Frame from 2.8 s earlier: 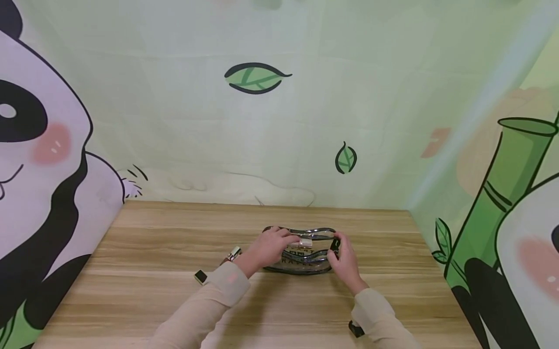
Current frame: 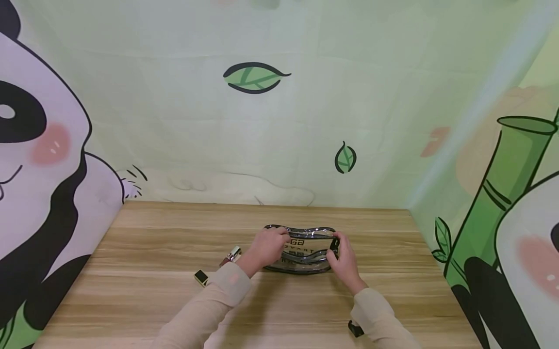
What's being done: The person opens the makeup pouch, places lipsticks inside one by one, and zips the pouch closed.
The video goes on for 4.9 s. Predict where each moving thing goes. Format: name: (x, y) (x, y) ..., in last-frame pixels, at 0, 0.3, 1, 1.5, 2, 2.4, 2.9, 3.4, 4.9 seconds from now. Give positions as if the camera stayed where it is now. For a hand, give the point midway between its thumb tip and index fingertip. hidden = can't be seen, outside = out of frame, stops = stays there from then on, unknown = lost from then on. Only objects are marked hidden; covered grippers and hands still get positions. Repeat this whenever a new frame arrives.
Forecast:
left hand: (283, 236) (282, 236) (262, 227) (241, 233) (228, 243) (221, 256) (216, 266) (208, 271) (204, 270)

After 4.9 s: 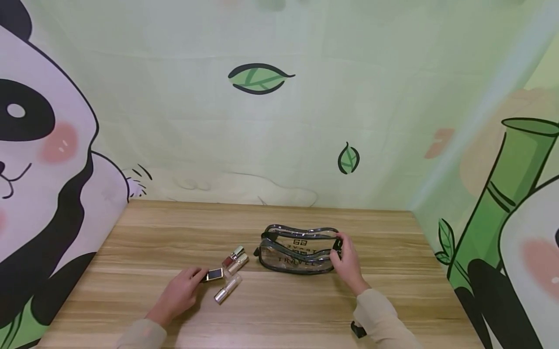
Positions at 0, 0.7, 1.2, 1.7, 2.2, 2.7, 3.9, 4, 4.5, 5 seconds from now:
black square lipstick with gold edges: (211, 275) (217, 262) (227, 252) (240, 245) (251, 242) (264, 239) (291, 237) (293, 238) (297, 240) (300, 243)
left hand: (207, 269) (214, 257) (224, 248) (236, 242) (246, 239) (257, 235) (281, 231) (282, 232) (286, 232) (289, 234)

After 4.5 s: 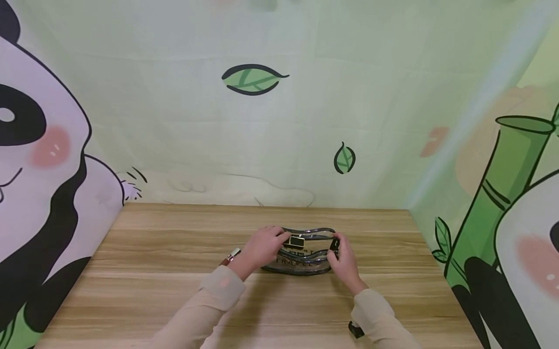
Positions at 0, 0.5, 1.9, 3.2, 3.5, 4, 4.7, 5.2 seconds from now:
left hand: (283, 233) (286, 235) (284, 239) (285, 237) (284, 235) (275, 229) (253, 228) (242, 234)

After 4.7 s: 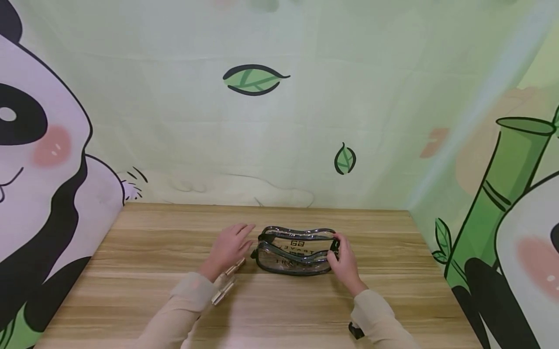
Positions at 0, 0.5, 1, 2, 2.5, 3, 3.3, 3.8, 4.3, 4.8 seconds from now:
red lipstick with silver cap: (232, 257) (232, 257) (232, 257) (233, 255) (232, 257) (232, 256) (233, 256) (231, 250) (235, 243) (237, 239)
left hand: (253, 228) (243, 234) (238, 240) (233, 251) (230, 253) (228, 254) (229, 254) (228, 251) (230, 242) (232, 237)

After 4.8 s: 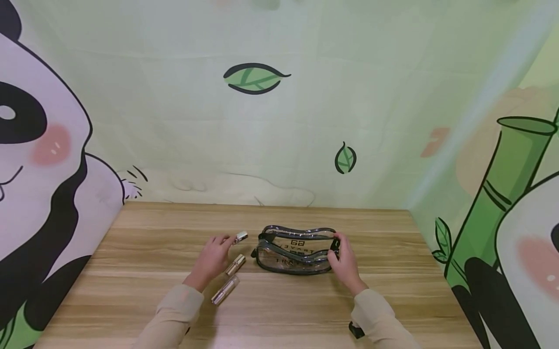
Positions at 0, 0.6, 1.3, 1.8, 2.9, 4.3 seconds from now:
red lipstick with silver cap: (238, 238) (242, 235) (253, 230) (265, 230) (290, 239) (295, 246)
left hand: (232, 237) (236, 234) (245, 229) (255, 229) (276, 237) (285, 240)

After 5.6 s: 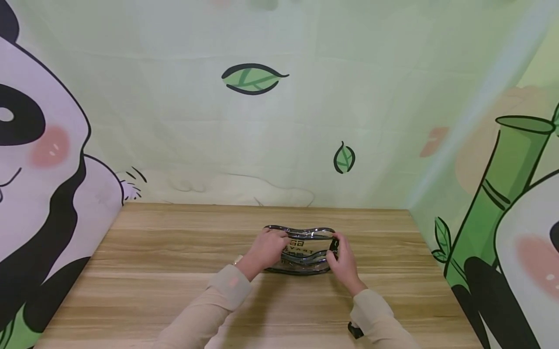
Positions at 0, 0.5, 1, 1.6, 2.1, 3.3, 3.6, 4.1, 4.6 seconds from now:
left hand: (280, 240) (281, 238) (278, 234) (272, 232) (263, 230) (239, 250) (237, 254) (235, 259) (233, 261)

